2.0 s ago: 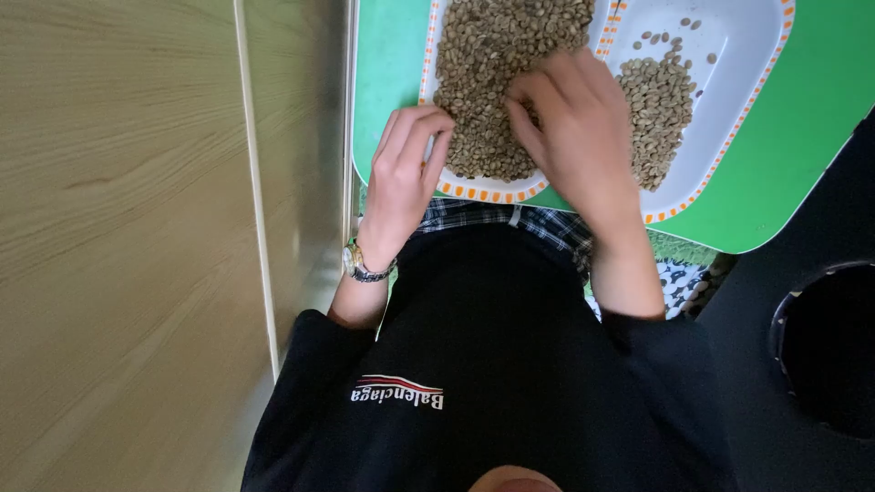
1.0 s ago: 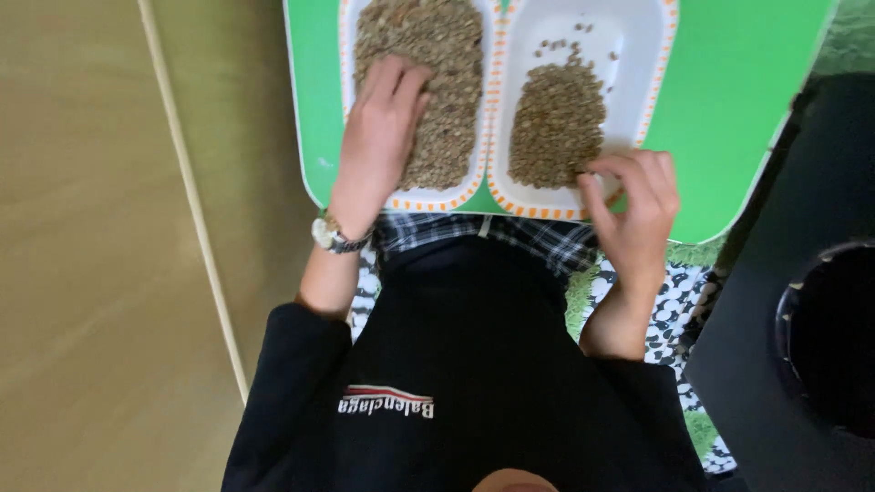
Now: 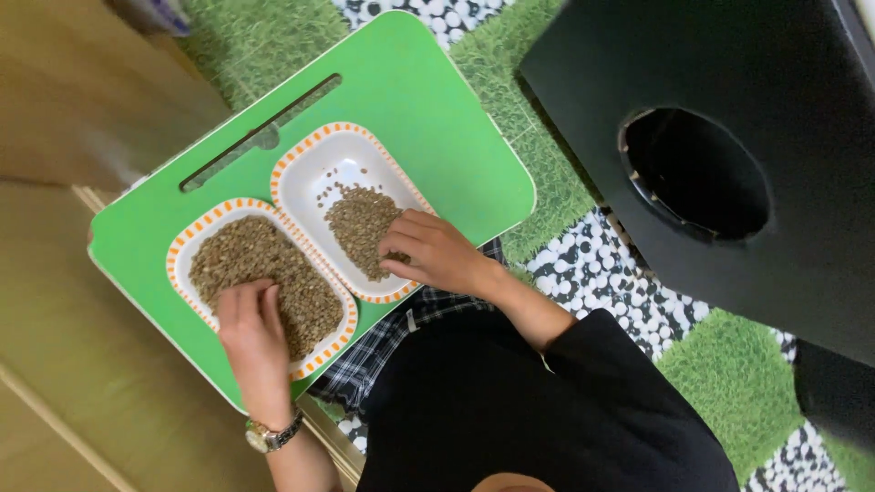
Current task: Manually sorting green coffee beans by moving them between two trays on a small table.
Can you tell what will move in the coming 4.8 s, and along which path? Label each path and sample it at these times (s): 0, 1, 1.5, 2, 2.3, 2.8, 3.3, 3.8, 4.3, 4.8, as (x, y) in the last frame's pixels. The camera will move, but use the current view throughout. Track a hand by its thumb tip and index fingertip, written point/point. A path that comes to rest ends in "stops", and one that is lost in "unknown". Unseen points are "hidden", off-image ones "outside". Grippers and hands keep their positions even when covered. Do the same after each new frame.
left hand: (275, 292)/(269, 288) (317, 301)/(326, 295) (362, 287)/(349, 302) (250, 365)/(250, 358) (188, 370)/(177, 368) (222, 327)/(210, 319) (225, 323)/(217, 318) (341, 299)/(328, 294) (364, 302)/(355, 286) (230, 385)/(196, 379)
right hand: (383, 262)/(387, 254) (333, 291)/(333, 290) (372, 249)/(378, 249) (233, 317)/(202, 309) (194, 310)/(192, 304) (248, 291)/(252, 283) (367, 251)/(369, 253) (354, 290)/(357, 282) (353, 294)/(350, 283) (301, 293)/(291, 278)

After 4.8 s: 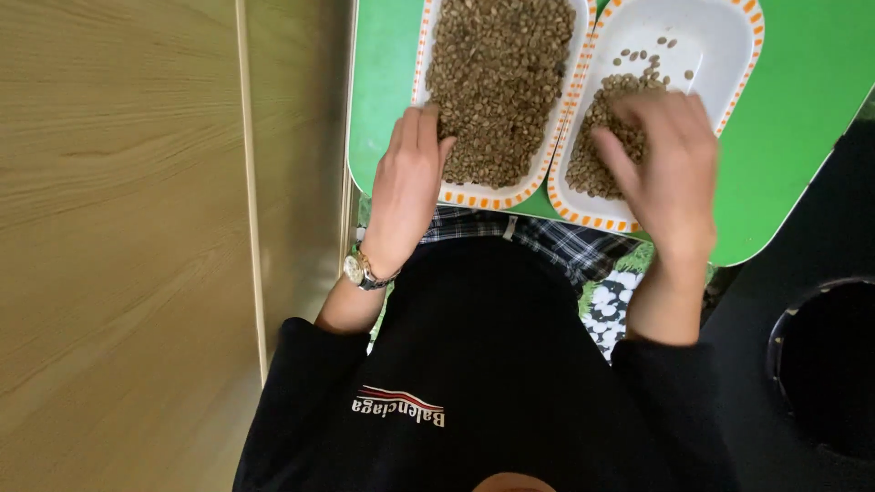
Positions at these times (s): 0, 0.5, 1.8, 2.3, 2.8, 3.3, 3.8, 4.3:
green coffee bean: hidden hidden hidden hidden (500, 86) (522, 87) hidden hidden
left hand: (451, 142)/(438, 106) (458, 125)/(456, 83) (475, 115)/(480, 83) (472, 106)/(474, 85) (494, 99)/(491, 80) (517, 97)/(523, 93) (592, 129)/(608, 131) (607, 144)/(625, 145)
right hand: (599, 131)/(616, 108) (514, 72)/(507, 39) (510, 105)/(500, 86) (508, 97)/(505, 78) (505, 97)/(504, 78) (530, 93)/(525, 78) (643, 116)/(649, 104) (623, 137)/(620, 140)

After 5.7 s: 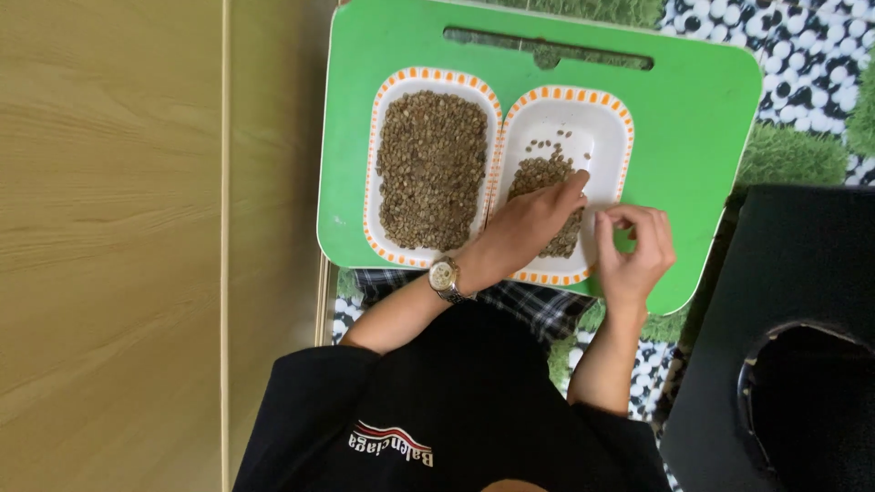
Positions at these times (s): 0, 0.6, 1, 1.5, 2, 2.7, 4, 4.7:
green coffee bean: hidden hidden hidden (450, 163) (492, 159) (605, 175) hidden hidden
left hand: (576, 205)/(588, 177) (431, 179)/(429, 158) (442, 177)/(445, 154) (446, 170)/(445, 161) (455, 171)/(454, 164) (537, 188)/(535, 184) (428, 158)/(422, 142) (430, 161)/(435, 137)
right hand: (605, 207)/(611, 214) (465, 184)/(468, 163) (457, 168)/(450, 154) (458, 170)/(455, 158) (494, 168)/(493, 153) (607, 183)/(613, 171) (490, 179)/(495, 163) (459, 140)/(453, 129)

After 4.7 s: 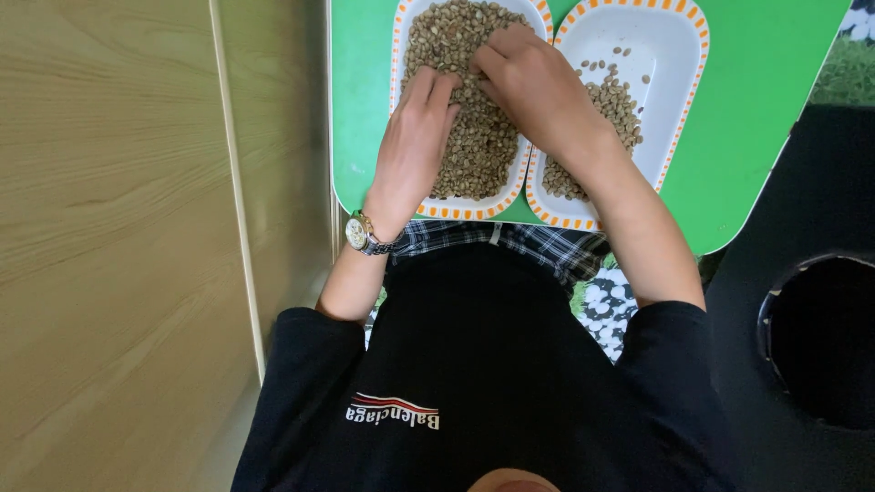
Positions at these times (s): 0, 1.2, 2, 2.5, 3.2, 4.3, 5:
left hand: (454, 111)/(459, 81) (490, 96)/(495, 88) (463, 106)/(469, 102) (529, 155)/(531, 150) (549, 168)/(550, 164) (487, 118)/(482, 107) (471, 127)/(471, 103)
right hand: (486, 80)/(479, 67) (526, 68)/(513, 68) (637, 152)/(634, 146) (535, 167)/(547, 154) (584, 157)/(587, 158) (620, 167)/(630, 171) (614, 172)/(625, 173)

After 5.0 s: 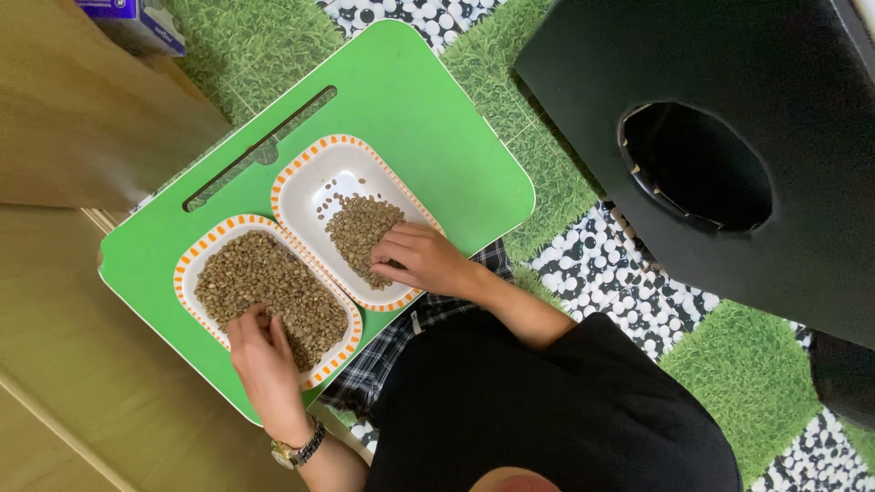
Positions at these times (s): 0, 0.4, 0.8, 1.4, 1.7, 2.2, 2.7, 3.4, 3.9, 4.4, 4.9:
green coffee bean: hidden hidden hidden hidden hidden hidden hidden (245, 345) (245, 342) (271, 328) (349, 273)
left hand: (277, 320)/(263, 309) (284, 315)/(277, 308) (276, 323)/(270, 314) (265, 338)/(258, 329) (267, 341)/(258, 331) (260, 342)/(246, 333) (257, 346)/(247, 337) (252, 351)/(236, 343) (251, 350)/(238, 345) (271, 331)/(264, 332) (344, 282)/(347, 277)
right hand: (374, 265)/(380, 260) (365, 269)/(372, 264) (320, 295)/(318, 284) (288, 329)/(276, 322) (280, 330)/(264, 324) (271, 322)/(251, 317) (264, 323)/(259, 318) (266, 326)/(255, 317) (257, 323)/(255, 316) (288, 307)/(296, 300) (358, 262)/(363, 263)

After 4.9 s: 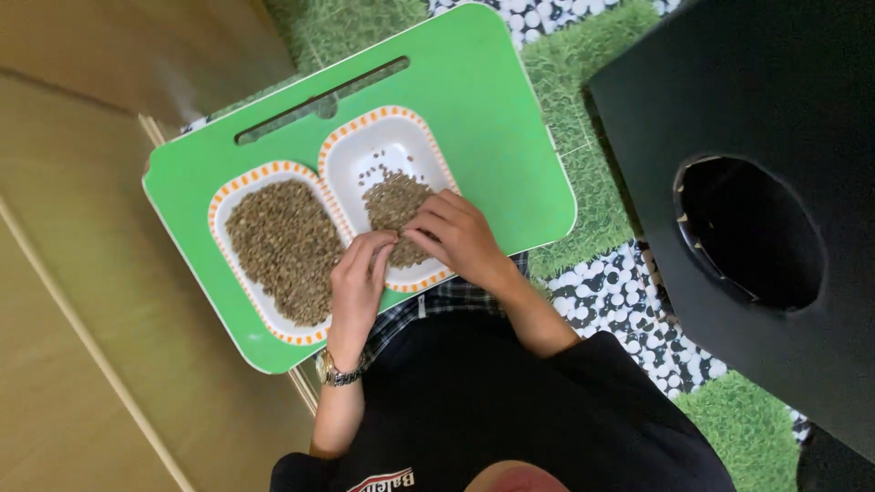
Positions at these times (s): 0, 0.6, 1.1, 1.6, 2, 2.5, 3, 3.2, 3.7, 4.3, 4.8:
green coffee bean: (398, 236) (412, 223) hidden hidden hidden hidden hidden hidden hidden hidden hidden
green coffee bean: hidden hidden hidden hidden hidden hidden (285, 272) (289, 276) (292, 276) (306, 270) (397, 228)
left hand: (391, 243)/(395, 239) (409, 232)/(406, 222) (426, 236)/(421, 236) (308, 278)/(294, 270) (293, 292)/(274, 272) (298, 285)/(275, 272) (295, 288)/(279, 275) (297, 291)/(283, 278) (295, 286)/(283, 280) (296, 286)/(288, 281) (298, 283)/(291, 279)
right hand: (408, 228)/(413, 231) (420, 217)/(426, 220) (422, 217)/(429, 220) (323, 239)/(321, 222) (302, 252)/(285, 231) (305, 267)/(283, 255) (306, 279)/(285, 270) (307, 281)/(287, 273) (308, 277)/(293, 270) (316, 273)/(304, 264) (403, 232)/(400, 224)

